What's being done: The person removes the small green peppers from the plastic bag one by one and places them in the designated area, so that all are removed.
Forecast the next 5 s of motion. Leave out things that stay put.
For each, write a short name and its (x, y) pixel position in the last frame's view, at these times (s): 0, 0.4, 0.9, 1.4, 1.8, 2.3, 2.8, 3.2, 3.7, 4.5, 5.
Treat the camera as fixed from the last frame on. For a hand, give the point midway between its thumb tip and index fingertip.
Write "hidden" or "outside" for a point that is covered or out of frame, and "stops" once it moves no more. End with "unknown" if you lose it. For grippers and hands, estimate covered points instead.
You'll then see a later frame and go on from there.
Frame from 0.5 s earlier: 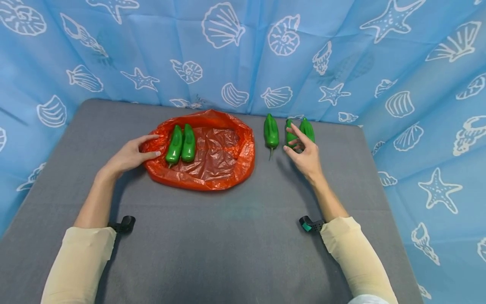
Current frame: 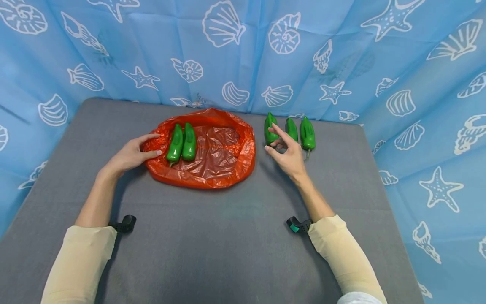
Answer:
right hand: (273, 136) (262, 138) (244, 138) (225, 138) (215, 139) (204, 140) (196, 141) (193, 142) (189, 144) (190, 143) (195, 142)

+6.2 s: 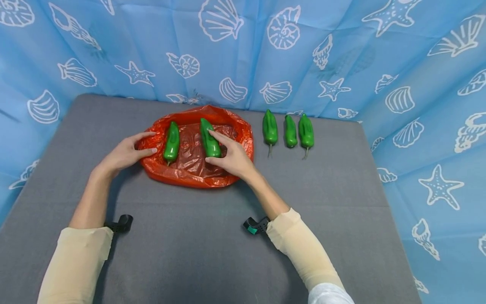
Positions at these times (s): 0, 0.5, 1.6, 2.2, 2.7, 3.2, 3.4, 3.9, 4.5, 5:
green pepper: (210, 140) (220, 141) (249, 148) (267, 157) (278, 159) (284, 160) stops
right hand: (211, 144) (221, 145) (253, 153) (270, 161) (281, 163) (287, 165) (286, 166) (286, 166) (289, 161) (278, 155)

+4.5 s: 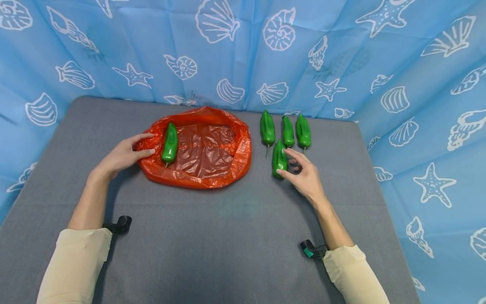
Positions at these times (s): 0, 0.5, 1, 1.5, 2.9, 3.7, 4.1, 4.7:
right hand: (286, 161) (275, 155) (264, 151) (250, 147) (207, 141) (186, 139) (174, 139) (170, 137)

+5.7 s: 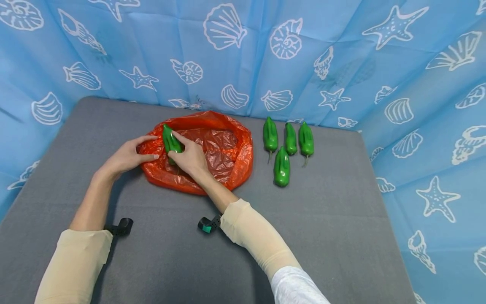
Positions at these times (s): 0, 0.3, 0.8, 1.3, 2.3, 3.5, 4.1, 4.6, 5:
green pepper with stem: (172, 144) (173, 143) (176, 141) (184, 140) (210, 141) (248, 148) (267, 153) (279, 157) (291, 161)
right hand: (176, 141) (178, 139) (178, 138) (187, 137) (214, 141) (253, 147) (273, 154) (286, 157) (297, 159)

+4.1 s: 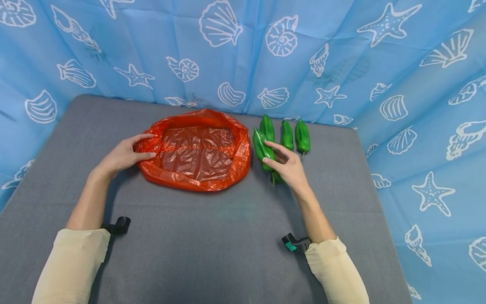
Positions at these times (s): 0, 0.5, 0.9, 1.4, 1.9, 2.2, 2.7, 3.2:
green pepper with stem: (264, 150) (276, 155) (287, 158) (295, 162) stops
right hand: (269, 151) (282, 154) (294, 156) (301, 161) stops

